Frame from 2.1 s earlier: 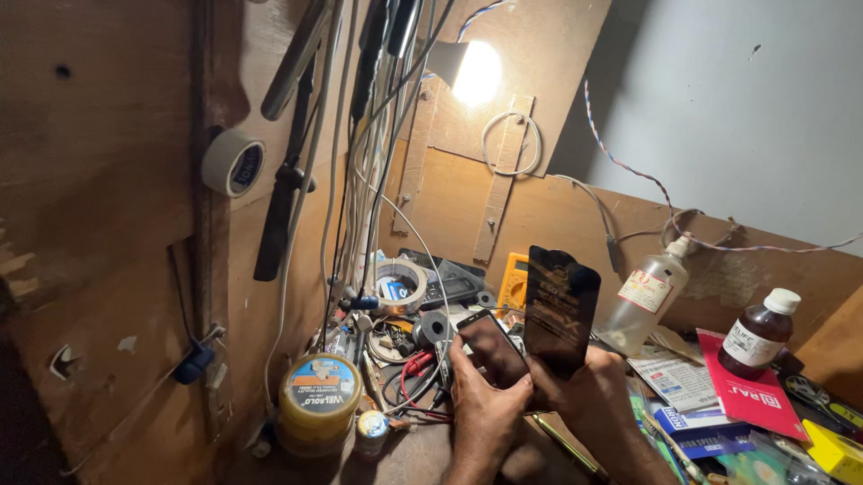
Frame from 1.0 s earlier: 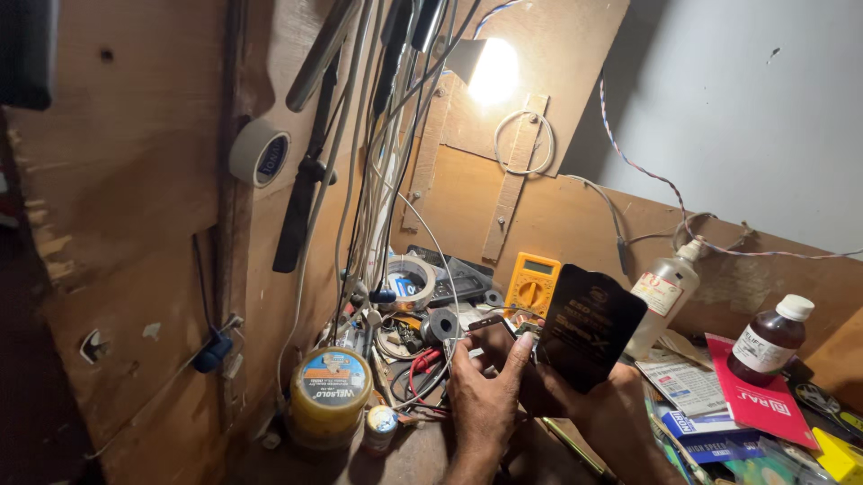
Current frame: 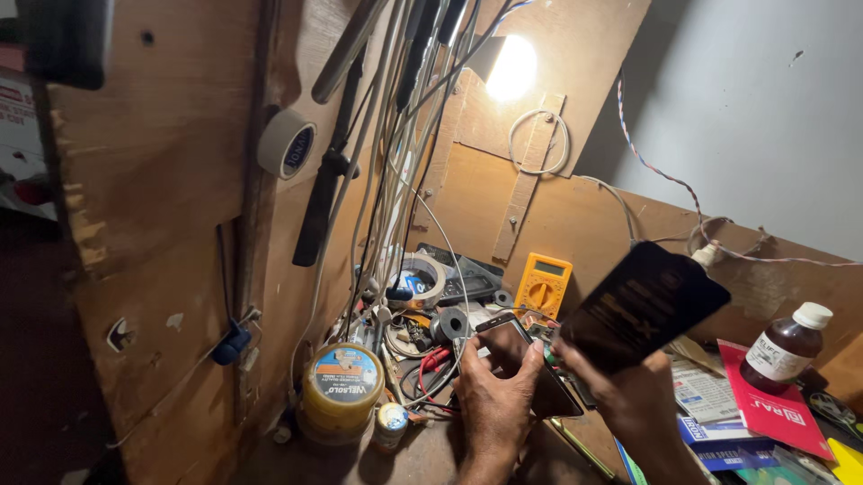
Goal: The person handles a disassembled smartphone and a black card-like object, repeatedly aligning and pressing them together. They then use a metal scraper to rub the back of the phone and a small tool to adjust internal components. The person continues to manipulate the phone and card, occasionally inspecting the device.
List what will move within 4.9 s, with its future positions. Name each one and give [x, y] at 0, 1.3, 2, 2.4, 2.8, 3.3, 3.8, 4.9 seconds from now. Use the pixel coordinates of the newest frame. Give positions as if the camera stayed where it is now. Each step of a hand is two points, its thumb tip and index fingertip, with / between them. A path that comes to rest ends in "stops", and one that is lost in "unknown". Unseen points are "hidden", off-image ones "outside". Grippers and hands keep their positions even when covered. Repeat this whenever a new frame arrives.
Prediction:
black Super X card: [638, 311] [563, 265] [556, 253] [557, 253] [559, 254] [563, 260] [573, 268] [588, 275]
left hand: [542, 347]/[475, 336] [539, 347]/[477, 337] [532, 352]/[476, 335] [534, 349]/[493, 336] [532, 352]/[488, 337] [532, 351]/[483, 334] [533, 349]/[487, 338] [533, 347]/[489, 341]
right hand: [567, 353]/[570, 346] [525, 320]/[528, 319] [522, 322]/[519, 314] [522, 319]/[521, 317] [524, 318]/[521, 319] [526, 326]/[523, 322] stops

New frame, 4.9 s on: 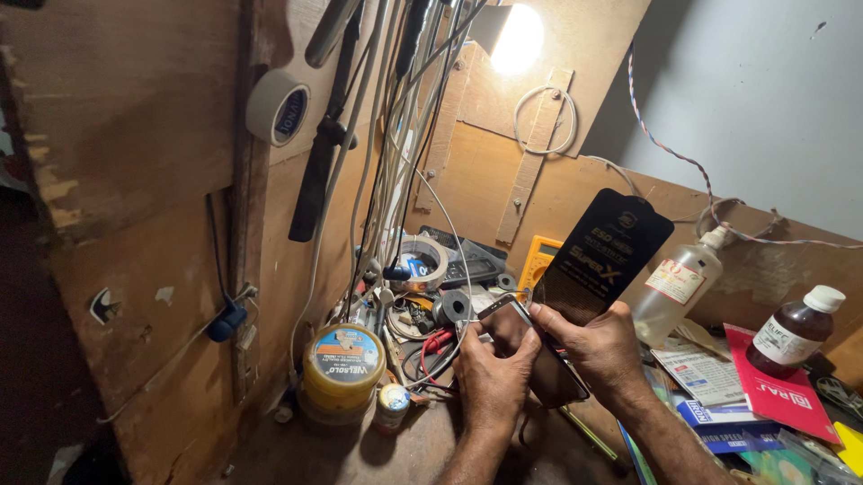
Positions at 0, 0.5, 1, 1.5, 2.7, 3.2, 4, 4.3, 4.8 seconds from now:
black Super X card: [600, 259] [591, 258] [583, 250] [585, 250] [568, 248] [571, 247] [555, 250] [563, 255] [568, 266]
right hand: [537, 312]/[536, 309] [537, 312]/[541, 309] [537, 312]/[535, 307] [539, 312]/[533, 307] [534, 312]/[539, 300] [534, 312]/[533, 305] [538, 318]/[544, 301] [540, 320]/[549, 303] [548, 326]/[550, 313]

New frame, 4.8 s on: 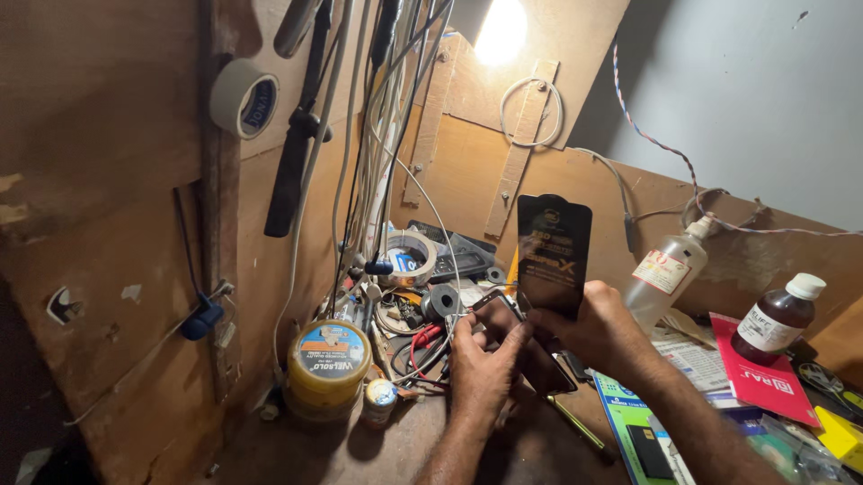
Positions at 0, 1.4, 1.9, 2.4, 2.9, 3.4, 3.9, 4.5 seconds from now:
black Super X card: [553, 259] [534, 273] [537, 287] [551, 302] [561, 314] [569, 317] [580, 316] [568, 321]
left hand: [528, 325]/[490, 312] [510, 308]/[479, 312] [506, 309]/[476, 314] [507, 310]/[474, 314] [506, 310]/[476, 314] [505, 312]/[481, 316] [529, 327]/[483, 308] [523, 339]/[497, 306]
right hand: [534, 319]/[536, 306] [534, 325]/[533, 326] [542, 340]/[544, 352] [553, 358]/[558, 358] [561, 371]/[565, 378] [565, 374]/[574, 381] [566, 376]/[572, 375] [565, 382]/[566, 375]

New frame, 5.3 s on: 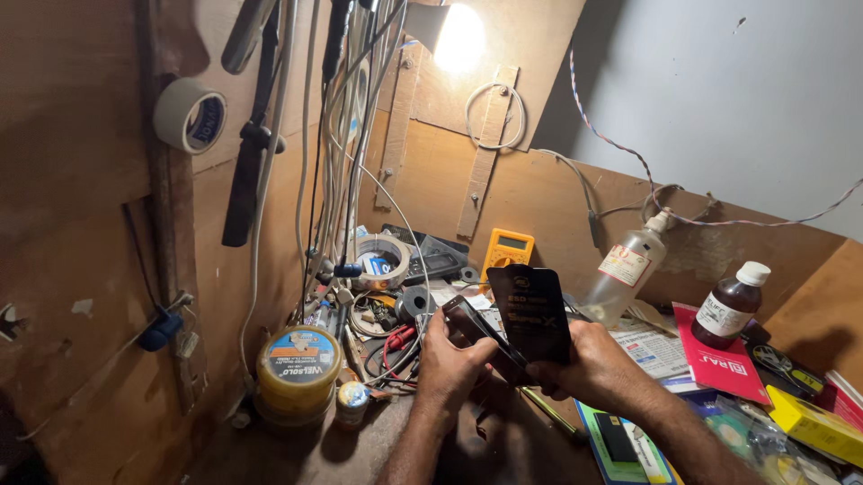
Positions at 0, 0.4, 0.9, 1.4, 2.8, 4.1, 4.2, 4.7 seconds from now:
black Super X card: [533, 317] [528, 318] [531, 317] [527, 317] [531, 318] [552, 277] [545, 278] [527, 268]
left hand: [492, 342]/[472, 308] [484, 339]/[432, 301] [488, 338]/[434, 295] [487, 339]/[434, 298] [491, 338]/[439, 295] [496, 338]/[438, 292] stops
right hand: [527, 371]/[530, 363] [525, 376]/[537, 372] [527, 372]/[537, 371] [524, 376]/[537, 370] [526, 376]/[537, 367] [514, 331]/[514, 319] [510, 332]/[509, 321] [498, 320]/[497, 313]

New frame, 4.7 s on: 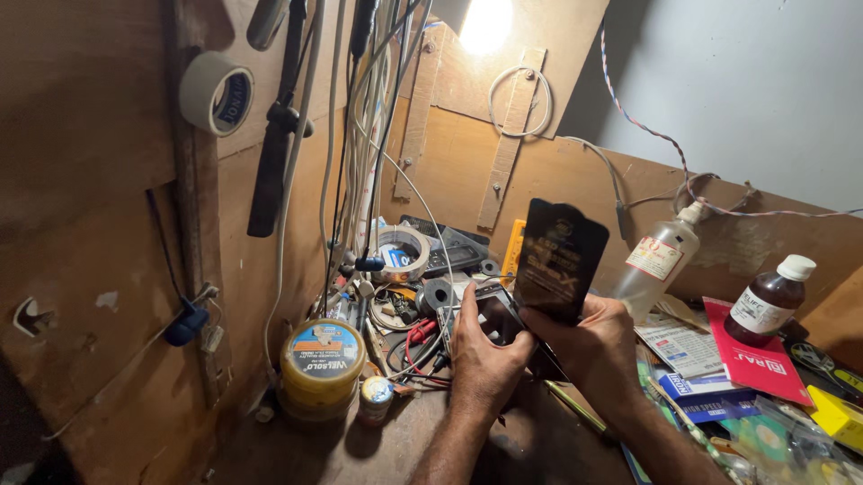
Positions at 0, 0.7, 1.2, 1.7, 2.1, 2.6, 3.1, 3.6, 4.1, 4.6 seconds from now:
black Super X card: [558, 261] [554, 250] [553, 253] [570, 299] [574, 313] [570, 314] [568, 311] [572, 311] [574, 316] [577, 316]
left hand: [528, 330]/[466, 282] [543, 336]/[481, 280] [535, 337]/[479, 284] [531, 333]/[472, 283] [529, 334]/[474, 284] [530, 335]/[474, 284] [531, 325]/[482, 283] [533, 321]/[489, 284] stops
right hand: [527, 315]/[525, 308] [524, 307]/[520, 291] [534, 312]/[531, 309] [559, 348]/[553, 336] [566, 363]/[565, 348] [566, 362]/[574, 362] [558, 371]/[561, 361] [565, 373]/[561, 365] [563, 370]/[568, 369] [567, 371]/[568, 359]

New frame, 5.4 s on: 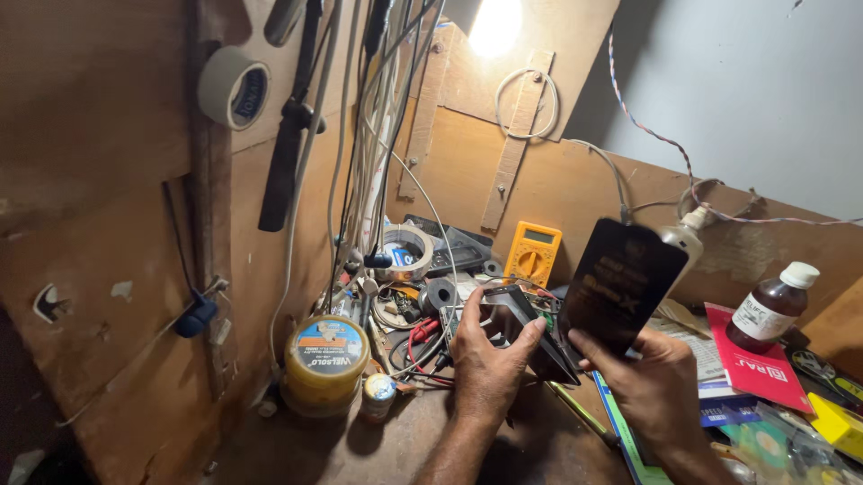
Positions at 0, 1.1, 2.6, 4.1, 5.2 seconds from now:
smartphone screen assembly: [527, 335] [525, 329] [543, 334] [549, 343] [551, 345]
black Super X card: [619, 290] [667, 271] [685, 259] [669, 298] [667, 299]
left hand: [542, 325]/[478, 288] [542, 317]/[482, 278] [572, 332]/[526, 274] [571, 347]/[542, 286] [574, 350]/[548, 289]
right hand: [578, 345]/[577, 333] [592, 318]/[587, 314] [612, 301]/[608, 301] [596, 322]/[601, 322] [591, 320]/[594, 323]

